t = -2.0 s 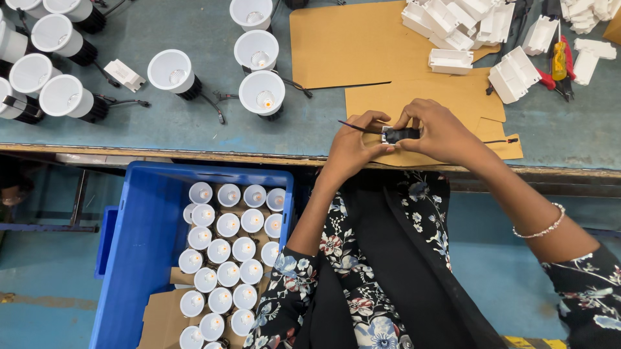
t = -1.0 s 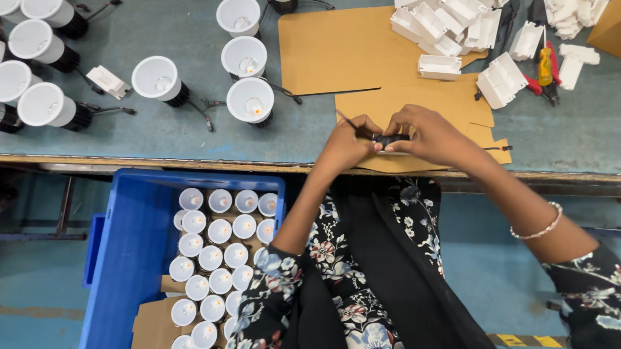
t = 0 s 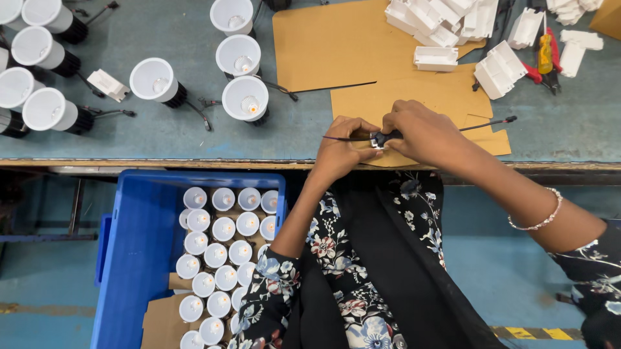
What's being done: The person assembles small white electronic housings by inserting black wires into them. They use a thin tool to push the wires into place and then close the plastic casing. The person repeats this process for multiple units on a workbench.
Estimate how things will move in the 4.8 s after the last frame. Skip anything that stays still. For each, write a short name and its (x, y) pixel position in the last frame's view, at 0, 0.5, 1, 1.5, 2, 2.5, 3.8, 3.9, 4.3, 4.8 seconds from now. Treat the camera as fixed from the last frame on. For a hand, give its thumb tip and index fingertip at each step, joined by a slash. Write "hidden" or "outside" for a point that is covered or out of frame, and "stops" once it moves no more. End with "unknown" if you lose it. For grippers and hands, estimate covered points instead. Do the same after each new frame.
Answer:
white plastic housing base: (384, 142) (383, 142) (396, 139) (391, 137) (388, 140) (389, 136) (391, 128) (392, 126) (391, 128) (387, 133)
black driver module with wires: (386, 139) (384, 140) (396, 136) (393, 133) (389, 138) (389, 134) (394, 125) (394, 124) (393, 126) (382, 132)
white plastic housing lid: (572, 59) (572, 59) (572, 59) (572, 59) (572, 59) (572, 59) (572, 59) (576, 52) (567, 40) (394, 123)
left hand: (379, 154)/(374, 129) (381, 154)/(374, 131) (380, 154)/(378, 129) (385, 154)/(387, 134) (390, 150)/(385, 136) (366, 142)/(369, 133) (367, 123)/(363, 121) stops
right hand: (388, 148)/(391, 134) (388, 145)/(390, 133) (417, 127)/(415, 119) (415, 132)/(413, 124) (406, 133)/(408, 130) (406, 127)/(408, 125) (594, 41)/(600, 49) (572, 45)/(592, 54) (575, 41)/(563, 57) (405, 134)/(388, 115)

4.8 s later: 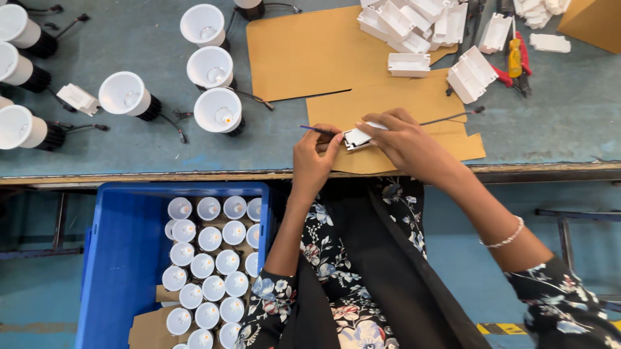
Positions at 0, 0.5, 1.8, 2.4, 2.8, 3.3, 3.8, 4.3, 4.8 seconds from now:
black driver module with wires: (355, 142) (365, 142) (366, 142) (366, 142) (363, 138) (362, 140) (362, 142) (363, 143) (366, 147)
left hand: (339, 136)/(337, 133) (341, 135)/(338, 134) (342, 136)/(339, 134) (343, 136)/(340, 134) (354, 141)/(341, 129) (352, 147)/(343, 138) (353, 150)/(350, 137) stops
right hand: (377, 143)/(359, 126) (376, 148)/(365, 129) (368, 150)/(367, 131) (366, 152)/(371, 131) (360, 151)/(366, 130) (363, 154)/(363, 135) (363, 153)/(363, 138) (363, 151)/(366, 138) (372, 160)/(374, 139)

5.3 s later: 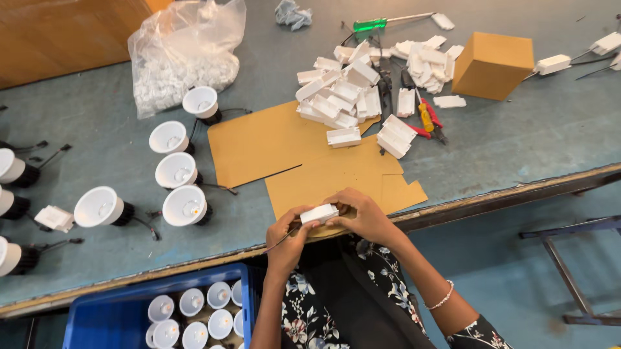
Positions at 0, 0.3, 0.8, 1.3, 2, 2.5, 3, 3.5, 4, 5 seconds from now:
white plastic housing base: (319, 216) (321, 217) (321, 216) (321, 213) (319, 216) (320, 209) (321, 213) (319, 209) (313, 226) (330, 238)
black driver module with wires: (319, 214) (321, 216) (321, 214) (321, 211) (318, 214) (320, 207) (321, 211) (319, 206) (316, 223) (332, 235)
white plastic housing lid: (318, 211) (320, 213) (320, 211) (320, 209) (317, 211) (318, 203) (318, 207) (317, 202) (314, 219) (330, 230)
left hand: (315, 223)/(311, 209) (316, 221)/(311, 209) (315, 221)/(314, 208) (313, 216)/(311, 204) (311, 220)/(310, 208) (313, 213)/(309, 201) (314, 216)/(310, 203) (293, 231)/(263, 222) (320, 229)/(314, 213) (328, 235)/(324, 226)
right hand: (328, 225)/(326, 204) (329, 225)/(330, 209) (327, 224)/(330, 211) (327, 217)/(331, 207) (324, 217)/(325, 202) (332, 212)/(331, 200) (329, 215)/(331, 206) (333, 215)/(338, 195) (333, 245)/(335, 237) (336, 236)/(334, 225)

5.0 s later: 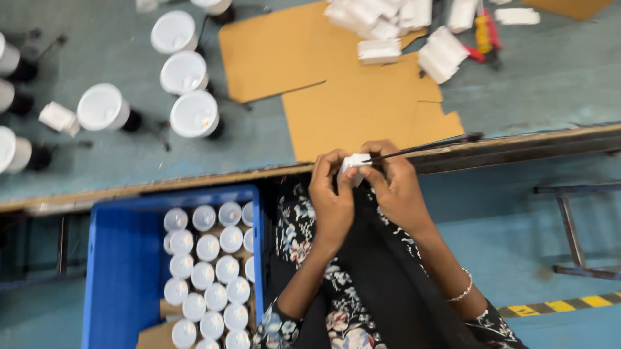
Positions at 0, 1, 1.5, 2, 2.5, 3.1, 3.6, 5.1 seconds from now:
white plastic housing base: (462, 14) (462, 14) (462, 14) (462, 14) (462, 14) (462, 14) (354, 105) (346, 131)
left hand: (352, 167)/(349, 157) (450, 327)/(495, 306) outside outside outside/(487, 328) (394, 242)/(433, 204) (344, 122)/(338, 91) (322, 118)/(322, 114)
right hand: (361, 169)/(360, 156) outside (504, 41)/(508, 40) (437, 34)/(443, 30) (406, 57)/(412, 47) (394, 52)/(400, 49) outside (352, 138)/(355, 120)

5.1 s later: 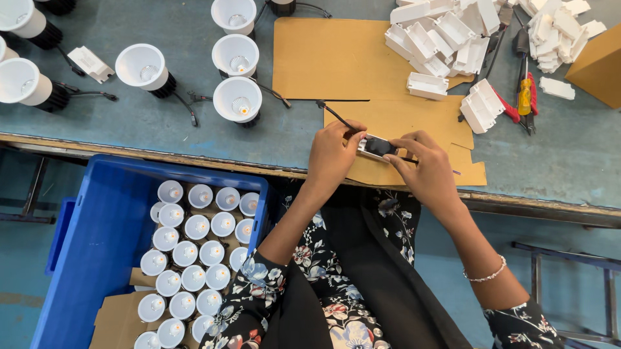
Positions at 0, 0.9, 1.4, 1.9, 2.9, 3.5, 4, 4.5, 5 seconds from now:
white plastic housing lid: (557, 88) (557, 88) (557, 88) (557, 88) (557, 88) (584, 74) (380, 141) (381, 142) (379, 137)
left hand: (362, 132)/(362, 128) (372, 160)/(370, 130) (374, 160)/(381, 144) (373, 159)/(381, 144) (380, 157)/(381, 139) (357, 141)/(357, 133) stops
right hand: (386, 159)/(393, 142) (386, 158)/(389, 144) (407, 154)/(394, 143) (404, 157)/(404, 151) (514, 119)/(506, 118) (576, 98)/(590, 86) (386, 154)/(389, 134) stops

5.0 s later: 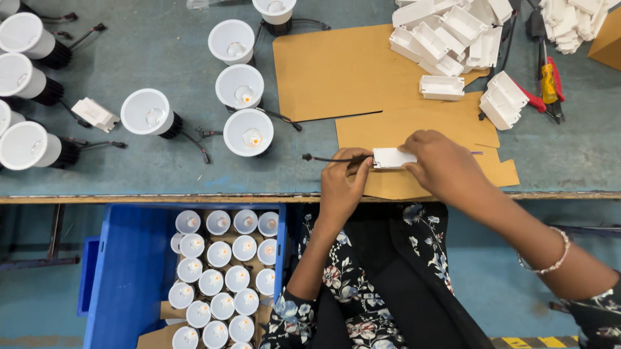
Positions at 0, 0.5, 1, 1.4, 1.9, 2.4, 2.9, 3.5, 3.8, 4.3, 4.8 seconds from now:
white plastic housing base: (393, 163) (385, 162) (389, 167) (392, 174) (399, 191) (401, 202) (402, 203) (414, 212) (417, 210) (409, 203) (448, 187)
black driver module with wires: (392, 160) (385, 159) (389, 165) (393, 172) (399, 188) (402, 200) (403, 200) (415, 208) (418, 206) (411, 199) hidden
white plastic housing lid: (394, 157) (387, 154) (388, 167) (391, 180) (401, 197) (410, 208) (414, 210) (432, 222) (438, 219) (430, 210) (469, 192)
left hand: (370, 159)/(369, 154) (374, 158)/(368, 150) (380, 171)/(373, 149) (380, 178)/(371, 158) (386, 192)/(386, 169) (397, 196)/(395, 182) (397, 194)/(399, 180) (412, 208)/(412, 185) (413, 207)/(412, 184) (415, 204)/(411, 186) (414, 198)/(408, 180)
right hand: (407, 167)/(404, 150) (404, 165)/(398, 155) (401, 178)/(403, 163) (398, 183)/(406, 163) (403, 201)/(408, 182) (404, 213)/(406, 194) (404, 216)/(410, 200) (416, 225)/(421, 206) (417, 225)/(421, 207) (411, 215)/(411, 202) (458, 202)/(456, 190)

